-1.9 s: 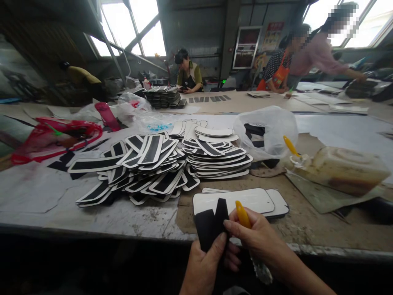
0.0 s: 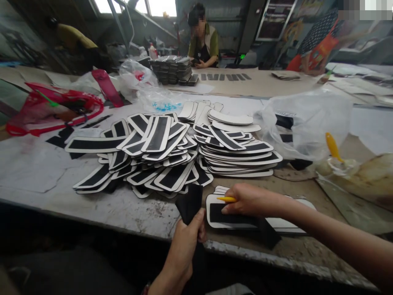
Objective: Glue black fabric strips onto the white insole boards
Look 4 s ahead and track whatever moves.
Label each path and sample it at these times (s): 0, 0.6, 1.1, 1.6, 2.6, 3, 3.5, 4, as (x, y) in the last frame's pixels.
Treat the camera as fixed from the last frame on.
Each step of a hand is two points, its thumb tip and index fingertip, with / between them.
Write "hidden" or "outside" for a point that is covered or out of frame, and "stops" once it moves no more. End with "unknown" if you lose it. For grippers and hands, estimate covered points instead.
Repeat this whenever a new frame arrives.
yellow-handled glue brush: (232, 199) (228, 198) (311, 200) (301, 203) (300, 201) (308, 200) (341, 219) (341, 238)
bunch of black fabric strips: (190, 206) (193, 202) (194, 201) (195, 200) (197, 200) (197, 200) (187, 208) (185, 221)
black fabric strip: (244, 219) (243, 216) (255, 211) (245, 212) (242, 211) (251, 209) (257, 219) (260, 234)
white insole board: (249, 213) (249, 213) (249, 213) (249, 213) (249, 213) (252, 211) (262, 220) (264, 236)
left hand: (205, 208)/(201, 227) (210, 206)/(205, 217) (215, 205)/(206, 205) (214, 206)/(204, 220) unknown
right hand: (225, 213)/(238, 211) (222, 209)/(230, 211) (292, 207)/(301, 216) (290, 205)/(297, 211) (290, 203)/(298, 207) (297, 199)/(300, 206) (305, 211)/(317, 222) (312, 226)/(314, 236)

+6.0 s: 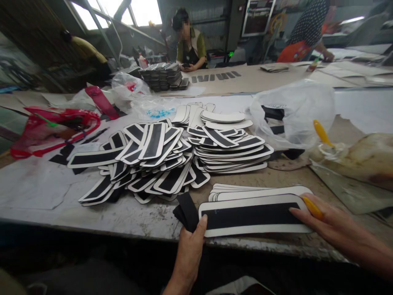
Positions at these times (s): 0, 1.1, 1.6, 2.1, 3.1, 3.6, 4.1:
yellow-handled glue brush: (316, 211) (319, 213) (312, 211) (309, 210) (278, 250) (289, 240) (315, 232)
bunch of black fabric strips: (187, 212) (188, 211) (187, 213) (185, 214) (191, 206) stops
black fabric strip: (251, 216) (251, 215) (243, 217) (244, 217) (245, 210) (240, 210) (240, 210)
white insole board: (254, 216) (251, 216) (240, 218) (241, 218) (244, 211) (239, 210) (239, 210)
right hand: (293, 207)/(296, 207) (296, 208)/(294, 209) (290, 211)/(294, 213) (292, 207)/(292, 211) (252, 232)/(237, 213) (259, 225)/(244, 210) (287, 215)/(266, 200)

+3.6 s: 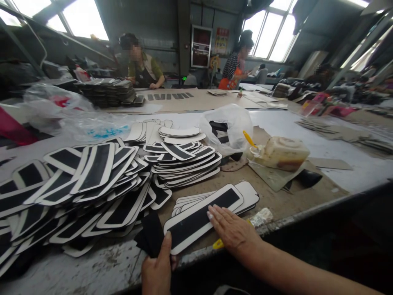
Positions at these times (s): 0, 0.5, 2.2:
yellow-handled glue brush: (242, 230) (257, 216) (216, 238)
black fabric strip: (203, 218) (203, 219) (219, 208)
white insole board: (203, 219) (203, 220) (219, 209)
right hand: (220, 227)/(207, 217) (238, 209)/(223, 201) (194, 241)/(195, 247)

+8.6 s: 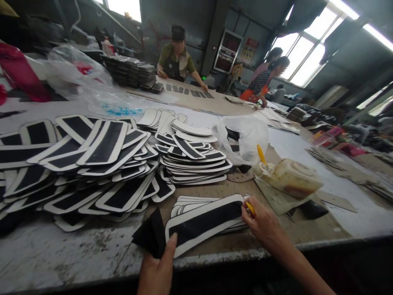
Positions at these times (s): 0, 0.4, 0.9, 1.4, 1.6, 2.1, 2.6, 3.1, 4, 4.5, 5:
yellow-handled glue brush: (251, 210) (259, 205) (252, 204) (247, 201) (256, 199) (269, 213) (267, 223) (288, 212) (235, 213) (269, 208) (290, 213)
bunch of black fabric strips: (151, 235) (154, 235) (150, 234) (149, 232) (149, 232) (140, 240) (139, 239) (140, 205) (165, 219) stops
black fabric strip: (206, 223) (214, 221) (204, 225) (200, 224) (202, 224) (209, 224) (206, 228) (171, 154) (174, 147) stops
white insole board: (206, 224) (214, 222) (204, 226) (200, 225) (202, 226) (210, 225) (208, 229) (171, 155) (174, 148) stops
left hand: (172, 229)/(168, 221) (173, 232)/(169, 224) (172, 227)/(166, 221) (173, 227)/(169, 227) (174, 227)/(169, 226) (164, 237)/(167, 241) (168, 239)/(163, 236) (166, 185)/(159, 194) (190, 223)/(186, 216) (187, 222)/(181, 220) (187, 224)/(184, 226)
right hand: (245, 208)/(244, 210) (247, 206)/(246, 198) (245, 207)/(243, 200) (243, 205)/(242, 200) (251, 199)/(249, 200) (247, 211)/(258, 220) (247, 219)/(255, 231) (278, 184)/(266, 193) (229, 206)/(229, 210) (263, 201)/(263, 205) (274, 206)/(273, 210)

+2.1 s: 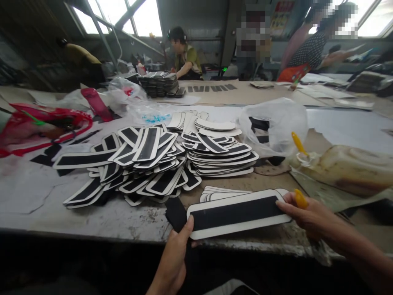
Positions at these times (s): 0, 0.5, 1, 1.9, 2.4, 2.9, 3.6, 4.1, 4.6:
yellow-handled glue brush: (303, 205) (301, 215) (327, 203) (260, 202) (304, 200) (330, 205) (256, 223) (260, 232) (241, 216)
bunch of black fabric strips: (176, 215) (176, 214) (174, 188) (194, 203) (193, 202) (193, 201) (201, 219) (220, 230) (186, 217)
black fabric strip: (236, 213) (233, 217) (195, 150) (197, 143) stops
white insole board: (238, 214) (235, 217) (195, 151) (197, 144) stops
black fabric strip: hidden hidden hidden hidden hidden hidden (208, 209) (235, 216) (238, 213)
left hand: (194, 214)/(197, 219) (196, 217)/(193, 215) (191, 174)/(187, 182) (215, 208)/(213, 203) (213, 207)/(208, 205) (213, 208)/(211, 211) (215, 222)/(219, 237) (240, 240)/(242, 245) (208, 226)/(200, 231)
right hand: (276, 202)/(290, 213) (275, 209)/(287, 223) (311, 172)/(298, 183) (252, 194)/(253, 199) (295, 192)/(297, 197) (307, 197)/(307, 201) (238, 217)/(240, 227) (239, 216)/(244, 227) unknown

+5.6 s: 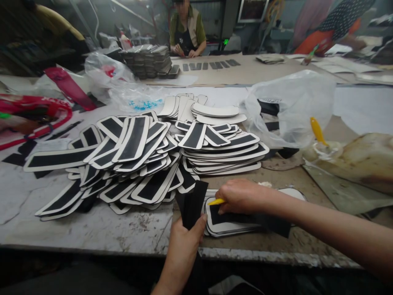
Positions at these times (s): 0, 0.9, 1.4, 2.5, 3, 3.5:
yellow-handled glue brush: (221, 201) (225, 197) (224, 197) (341, 237) (304, 207) (301, 202)
bunch of black fabric strips: (192, 205) (191, 209) (199, 207) (186, 228) (188, 225) (190, 223)
black fabric strip: (249, 219) (247, 220) (251, 222) (258, 237) (243, 222) (246, 224)
left hand: (208, 213)/(203, 223) (211, 218)/(203, 214) (220, 216)/(213, 210) (212, 233)/(198, 237) unknown
right hand: (222, 212)/(223, 208) (224, 215)/(223, 199) (224, 215)/(224, 197) (317, 236)/(318, 241) (291, 208)/(296, 208) (286, 204)/(292, 205)

